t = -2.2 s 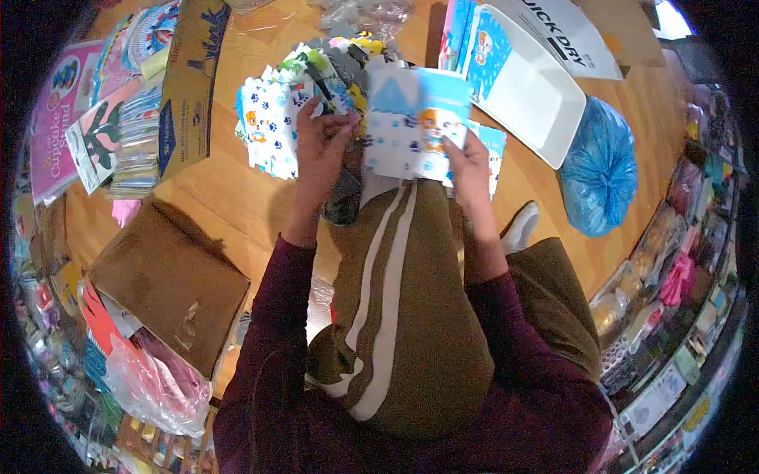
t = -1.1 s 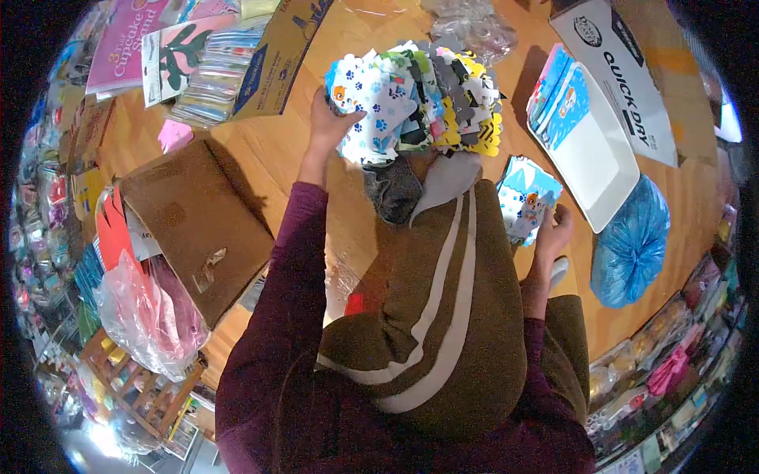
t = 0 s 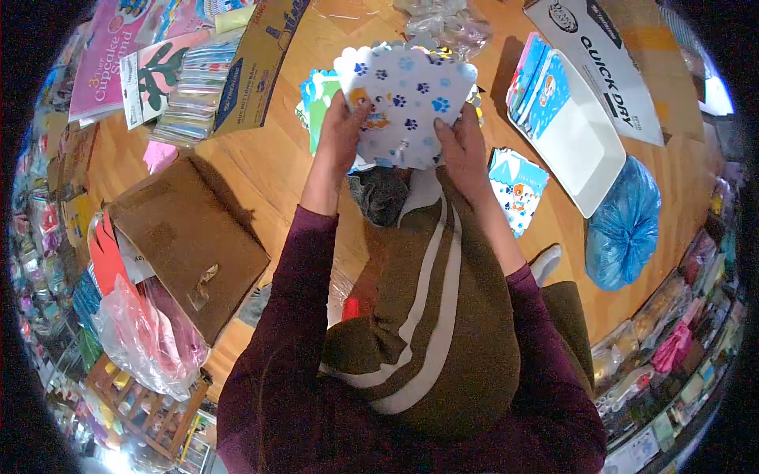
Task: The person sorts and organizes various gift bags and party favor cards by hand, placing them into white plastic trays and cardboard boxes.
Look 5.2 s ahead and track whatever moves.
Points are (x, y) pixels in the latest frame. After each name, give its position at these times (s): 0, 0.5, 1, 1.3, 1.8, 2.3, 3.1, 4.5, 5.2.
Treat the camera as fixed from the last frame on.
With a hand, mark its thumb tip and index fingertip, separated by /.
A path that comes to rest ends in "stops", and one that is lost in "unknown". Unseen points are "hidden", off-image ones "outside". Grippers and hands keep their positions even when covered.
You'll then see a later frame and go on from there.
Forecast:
stack of paw-print popcorn boxes: (403, 107) (455, 119) (469, 115) (507, 120) (441, 121) (453, 126) (479, 131) (526, 132) (552, 101)
green and blue cartoon flat boxes: (319, 107) (319, 107) (319, 107) (319, 107) (319, 107) (319, 107) (319, 107) (319, 107) (395, 110)
left hand: (370, 102)/(369, 88) (427, 115)/(432, 99) (372, 96)/(382, 85) (366, 94)/(377, 82) (398, 105)/(405, 95) (429, 123)/(430, 106) (449, 122)/(447, 107) (447, 92)/(455, 76) (351, 97)/(363, 90)
right hand: (440, 124)/(447, 99) (479, 135)/(478, 114) (515, 145)/(522, 127) (533, 146)/(539, 128) (470, 127)/(473, 114) (482, 136)/(483, 130) (502, 149)/(506, 141) (536, 149)/(539, 140) (545, 118)/(555, 114)

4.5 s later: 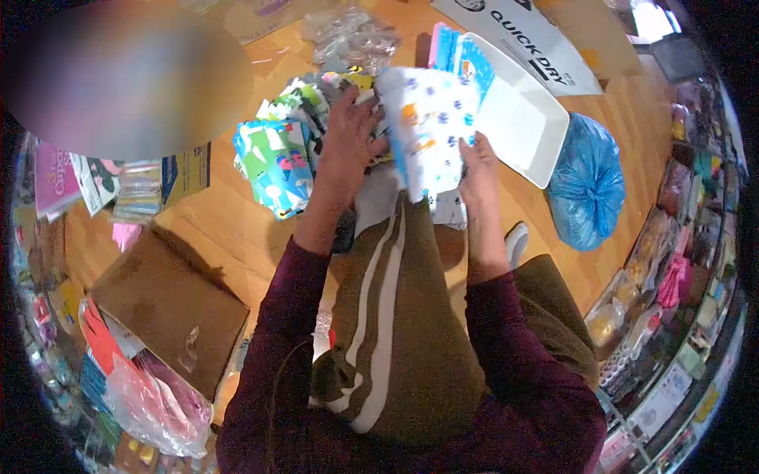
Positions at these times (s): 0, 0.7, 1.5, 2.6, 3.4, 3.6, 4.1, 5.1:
stack of paw-print popcorn boxes: (432, 130) (470, 85) stops
green and blue cartoon flat boxes: (276, 164) (284, 156) (282, 160) (310, 160) (354, 162) (362, 157) (380, 146) (423, 145)
left hand: (348, 116)/(357, 96) (267, 146)/(279, 134) (276, 178)/(247, 174) (281, 174)/(267, 149) (304, 135)/(313, 125) (303, 143)/(305, 133) (286, 137)/(293, 124) (272, 138)/(288, 122)
right hand: (462, 139)/(464, 129) (475, 103)/(485, 97) (491, 148)/(498, 144) (393, 134)/(388, 121) (386, 151)/(391, 113) (396, 148)/(401, 122) (430, 135)/(435, 111) (452, 145)/(466, 127)

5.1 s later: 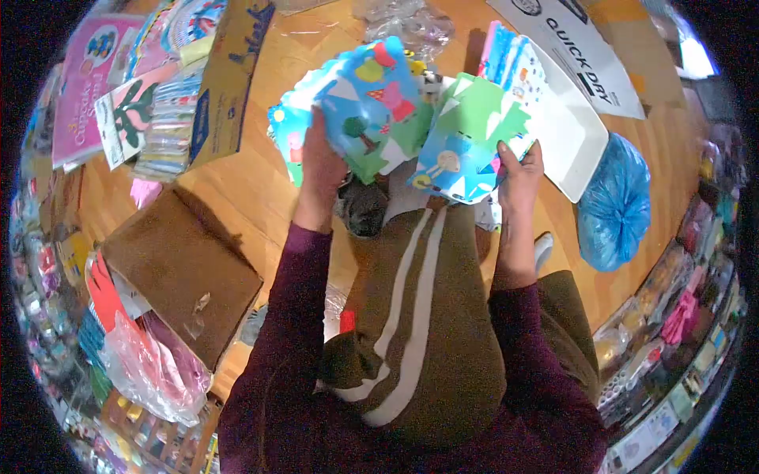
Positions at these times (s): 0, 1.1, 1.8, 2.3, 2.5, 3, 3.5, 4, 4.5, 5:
green and blue cartoon flat boxes: (472, 140) (493, 190) (492, 225) (492, 225) (492, 225) (492, 225) (492, 225) (492, 225) hidden hidden
Peppa Pig flat box with tree: (372, 109) (403, 128) (439, 137) (502, 199) (492, 187) stops
stack of Peppa Pig popcorn boxes: hidden hidden (376, 139) (381, 127) (386, 133) (434, 137) (560, 136) (536, 99) (501, 90) (501, 90)
stack of Peppa Pig popcorn boxes: (288, 133) (288, 133) (288, 133) (288, 133) (288, 133) (288, 133) (288, 133) (288, 133) (309, 141) (315, 138)
left hand: (316, 109)/(334, 96) (347, 117)/(367, 109) (372, 126)/(377, 119) (338, 119)/(351, 112) (346, 121)/(358, 115) (419, 155)/(398, 115) (425, 148)/(443, 147) (405, 157)/(422, 154) (298, 146)/(288, 139) (311, 152)/(287, 151)
right hand: (500, 145)/(515, 129) (522, 177)/(529, 178) (475, 142)/(479, 137) (525, 210)/(525, 210) (510, 200)/(517, 201) (503, 161)/(508, 157) (539, 147)/(535, 142) (526, 110)/(537, 106) (550, 163)/(555, 159) (532, 164)/(535, 161)

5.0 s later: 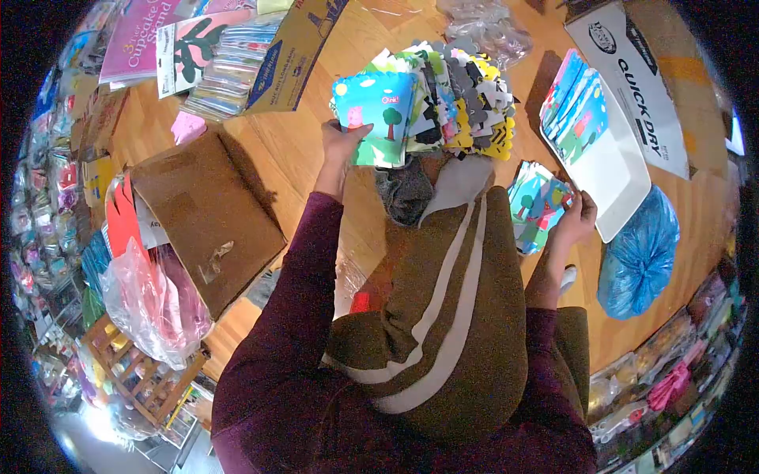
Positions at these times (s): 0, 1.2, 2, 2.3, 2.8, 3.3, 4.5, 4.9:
stack of Peppa Pig popcorn boxes: (375, 116) (385, 120) (388, 118) (408, 115) (515, 150) (577, 198) (574, 195) (607, 178)
stack of green jungle popcorn boxes: (417, 101) (417, 101) (417, 101) (417, 101) (417, 101) (386, 110) (388, 111) (404, 127)
left hand: (368, 129)/(344, 122) (369, 127)/(358, 124) (375, 126)/(365, 116) (393, 129)/(387, 107) (505, 172)/(501, 142) (371, 113)/(349, 73) (355, 121)/(353, 107) (378, 131)/(374, 118)
right hand: (578, 195)/(581, 193) (558, 191)/(556, 189) (557, 191)/(554, 190) (556, 180)/(553, 176) (547, 163)/(550, 150) (591, 200)/(583, 185) (589, 201)/(579, 187) (621, 193)/(619, 183)

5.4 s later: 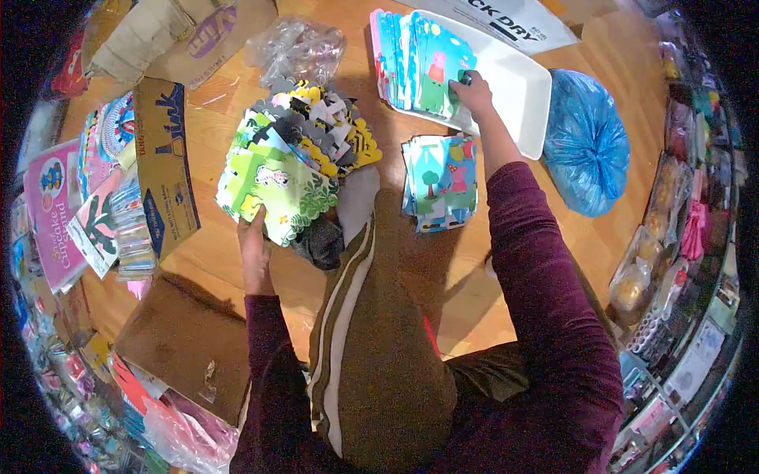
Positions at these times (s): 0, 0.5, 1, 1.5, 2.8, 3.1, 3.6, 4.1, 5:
stack of green jungle popcorn boxes: (275, 190) (276, 191) (268, 195) (270, 195) (314, 161) (320, 154) (308, 165) (337, 149) (309, 159)
black scalloped cupcake wrapper: hidden hidden hidden hidden (272, 154) (280, 142) (262, 144) (259, 139) (262, 152)
light blue jungle popcorn boxes: hidden hidden hidden hidden (248, 177) (257, 183) (218, 189) stops
left hand: (262, 208)/(257, 199) (255, 210)/(250, 200) (255, 210)/(251, 200) (252, 207)/(249, 196) (274, 181)/(273, 165) (273, 185)/(265, 170) (267, 183)/(273, 170) (270, 190)/(273, 181) (285, 189)/(279, 168)
right hand: (448, 83)/(467, 75) (449, 90)/(466, 74) (452, 116)/(452, 110) (254, 365)/(259, 352) (370, 150)/(371, 143) (374, 146)/(376, 137) (374, 147)/(368, 123) (395, 141)/(390, 125) (380, 145)/(378, 134)

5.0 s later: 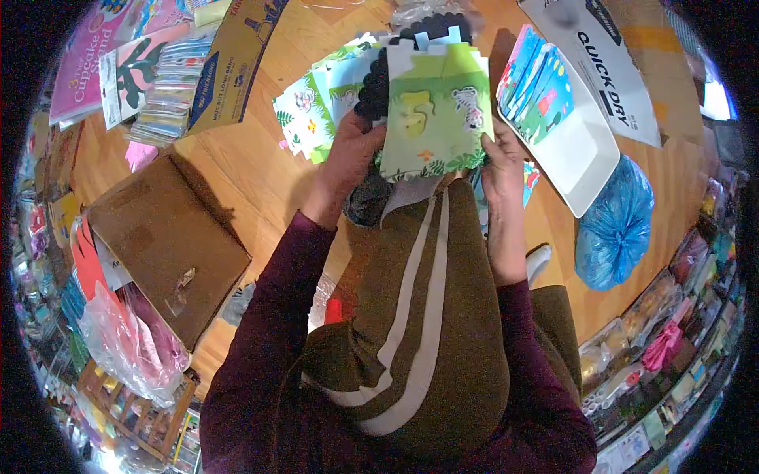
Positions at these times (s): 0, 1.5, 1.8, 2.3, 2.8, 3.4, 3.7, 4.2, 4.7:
stack of green jungle popcorn boxes: (435, 111) (443, 153) (444, 108) (552, 128) (553, 97) (550, 104) stops
black scalloped cupcake wrapper: (377, 78) (278, 123) stops
light blue jungle popcorn boxes: (344, 89) (344, 89) (344, 89) (400, 99) (402, 101) (389, 102) (399, 107) (404, 104) (407, 108)
left hand: (396, 125)/(396, 102) (420, 126)/(443, 88) (419, 102)/(415, 91) (426, 129)/(426, 116) (396, 138)/(402, 134) (343, 125)/(334, 120) (354, 123)/(351, 114) (340, 110)/(344, 95) (359, 112)/(363, 97)
right hand: (485, 137)/(488, 126) (488, 144)/(482, 127) (544, 147)/(510, 131) (565, 161)/(575, 150) (536, 111)/(549, 111) (450, 122)/(462, 116) (442, 129)/(446, 120) (470, 133)/(472, 124) (459, 129)/(458, 120)

